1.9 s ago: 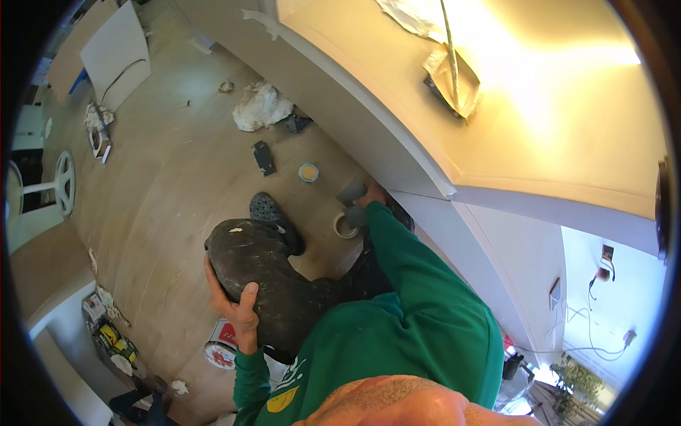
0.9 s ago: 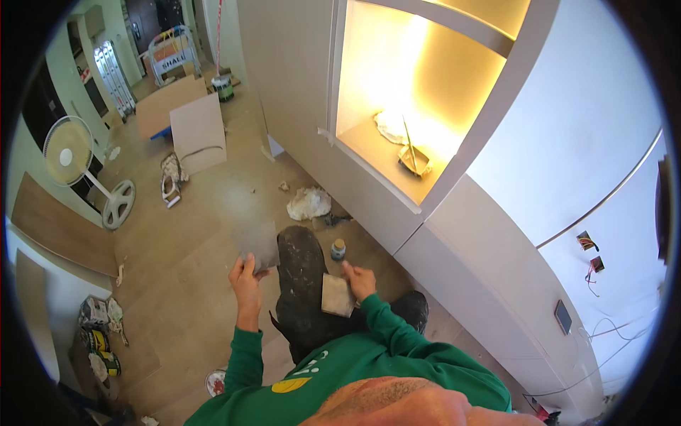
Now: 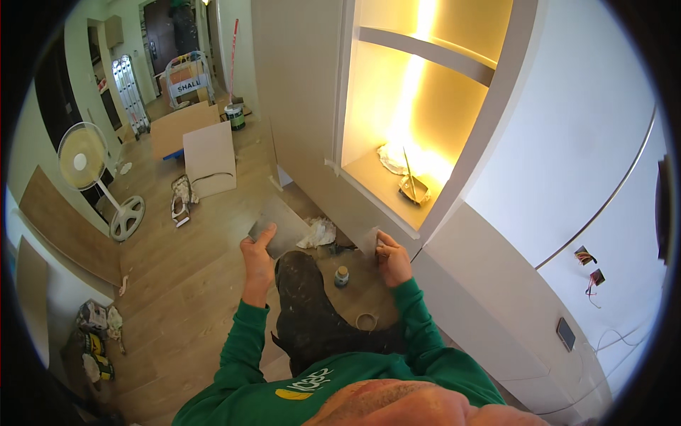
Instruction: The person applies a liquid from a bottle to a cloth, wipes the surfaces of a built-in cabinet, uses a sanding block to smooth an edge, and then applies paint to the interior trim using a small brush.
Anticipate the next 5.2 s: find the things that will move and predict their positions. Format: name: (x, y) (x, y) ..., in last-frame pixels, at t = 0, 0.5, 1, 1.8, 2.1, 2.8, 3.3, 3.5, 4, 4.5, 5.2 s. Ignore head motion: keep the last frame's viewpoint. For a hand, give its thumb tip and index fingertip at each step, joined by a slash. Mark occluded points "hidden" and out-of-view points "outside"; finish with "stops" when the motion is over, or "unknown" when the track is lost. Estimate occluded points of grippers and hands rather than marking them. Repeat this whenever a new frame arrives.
large metal scraper blade: (278, 227) (334, 244) (323, 245) (323, 248) (267, 162) (275, 169) stops
small metal scraper blade: (367, 244) (337, 243) (326, 242) (329, 248) (283, 171) (286, 177) stops
long thin paintbrush: (409, 173) (409, 173) (409, 173) (409, 173) (407, 164) (432, 176) (428, 188) (427, 206) (421, 212) (420, 211) (414, 213)
left hand: (269, 224)/(274, 230) (340, 253)/(338, 239) (333, 250)/(333, 243) (317, 244)/(314, 236) (266, 161)/(263, 162) (274, 166)/(271, 165) stops
right hand: (381, 242)/(373, 235) (337, 223)/(337, 218) (328, 238)/(330, 223) (331, 237)/(337, 227) (401, 161)/(403, 165) (423, 161)/(430, 163) (421, 178)/(425, 181) (419, 204)/(422, 201) (414, 214)/(417, 209) (410, 212)/(412, 205) (406, 216)/(404, 208)

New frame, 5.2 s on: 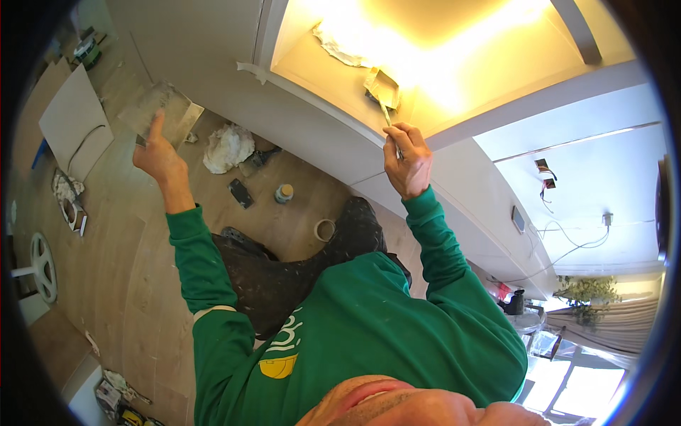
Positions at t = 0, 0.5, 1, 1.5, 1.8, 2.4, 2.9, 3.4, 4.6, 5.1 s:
large metal scraper blade: (156, 113) (156, 111) (166, 109) (173, 105) (165, 118) (161, 113) (164, 109) (165, 109) stops
small metal scraper blade: (182, 119) (181, 118) (192, 115) (197, 108) (185, 122) (183, 120) (185, 117) (186, 117) (192, 115) (191, 115)
left hand: (159, 112)/(153, 112) (159, 111)/(153, 113) (165, 108)/(156, 108) (177, 103)/(176, 106) (159, 118)/(160, 121) (167, 109)/(169, 112) (166, 107)/(168, 111) (167, 107)/(168, 108) (172, 104)/(173, 107) (172, 103)/(173, 107)

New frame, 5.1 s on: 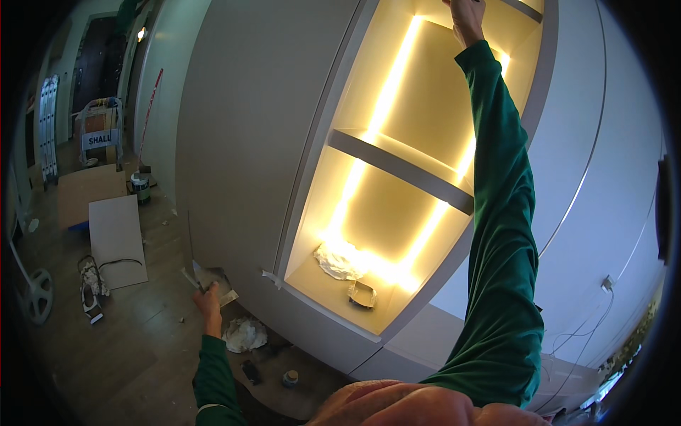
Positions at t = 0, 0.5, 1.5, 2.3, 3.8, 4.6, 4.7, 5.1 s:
long thin paintbrush: (461, 2) (456, 3) (431, 8) (449, 8) (414, 41) (421, 18) (419, 19) (411, 57)
right hand: outside outside (449, 7)/(437, 5) (450, 1)/outside (433, 40)/(422, 37) (432, 22)/(425, 15) (429, 25)/(421, 18) (427, 57)/(416, 53)

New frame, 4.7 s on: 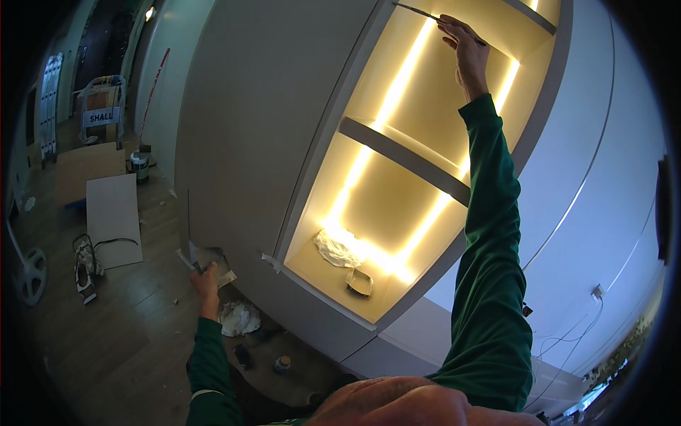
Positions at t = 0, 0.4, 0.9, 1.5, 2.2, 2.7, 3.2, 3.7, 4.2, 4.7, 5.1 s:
large metal scraper blade: (209, 264) (209, 264) (209, 264) (209, 263) (213, 264) (212, 266) (195, 286) (185, 299) (200, 289) stops
small metal scraper blade: (223, 277) (223, 278) (224, 277) (224, 276) (225, 277) (224, 277) (210, 293) (213, 297) stops
long thin paintbrush: (441, 19) (430, 55) (427, 52) (427, 53) (447, 18) (377, 223) (314, 367) (313, 371) (309, 352) (369, 259) (349, 266)
left hand: (212, 263)/(211, 265) (211, 263)/(211, 265) (212, 263)/(212, 265) (212, 262)/(211, 265) (212, 264)/(211, 266) (212, 261)/(206, 262) (187, 294)/(189, 280) (188, 299)/(179, 285) (204, 285)/(191, 279) (199, 286)/(192, 283) (198, 286)/(192, 283)
right hand: (449, 26)/(442, 19) (445, 57)/(435, 52) (443, 54)/(433, 50) (439, 58)/(430, 52) (454, 20)/(445, 13) (411, 234)/(400, 225) (330, 367)/(325, 369) (329, 370)/(327, 373) (330, 350)/(322, 351) (364, 246)/(372, 252) (339, 255)/(348, 254)

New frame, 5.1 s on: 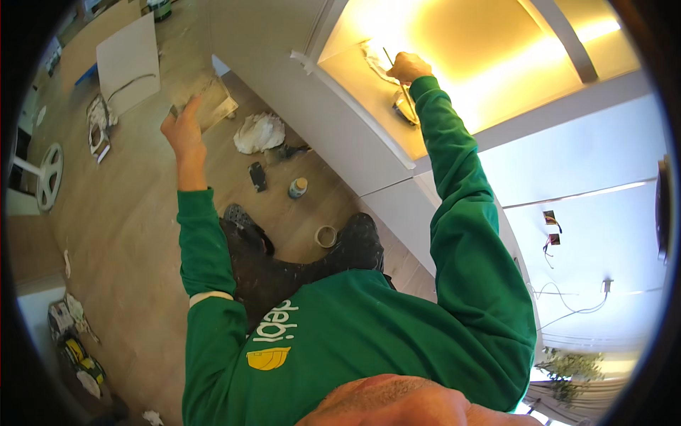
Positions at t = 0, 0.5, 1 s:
large metal scraper blade: (198, 101) (188, 99) (174, 120)
small metal scraper blade: (219, 110) (211, 112) (205, 129)
long thin paintbrush: (400, 84) (373, 64) (373, 64)
left hand: (198, 93)/(193, 91) (189, 97)/(184, 95) (175, 123)/(163, 122)
right hand: (390, 70)/(402, 72) (348, 90)/(359, 91) (251, 144)/(261, 133)

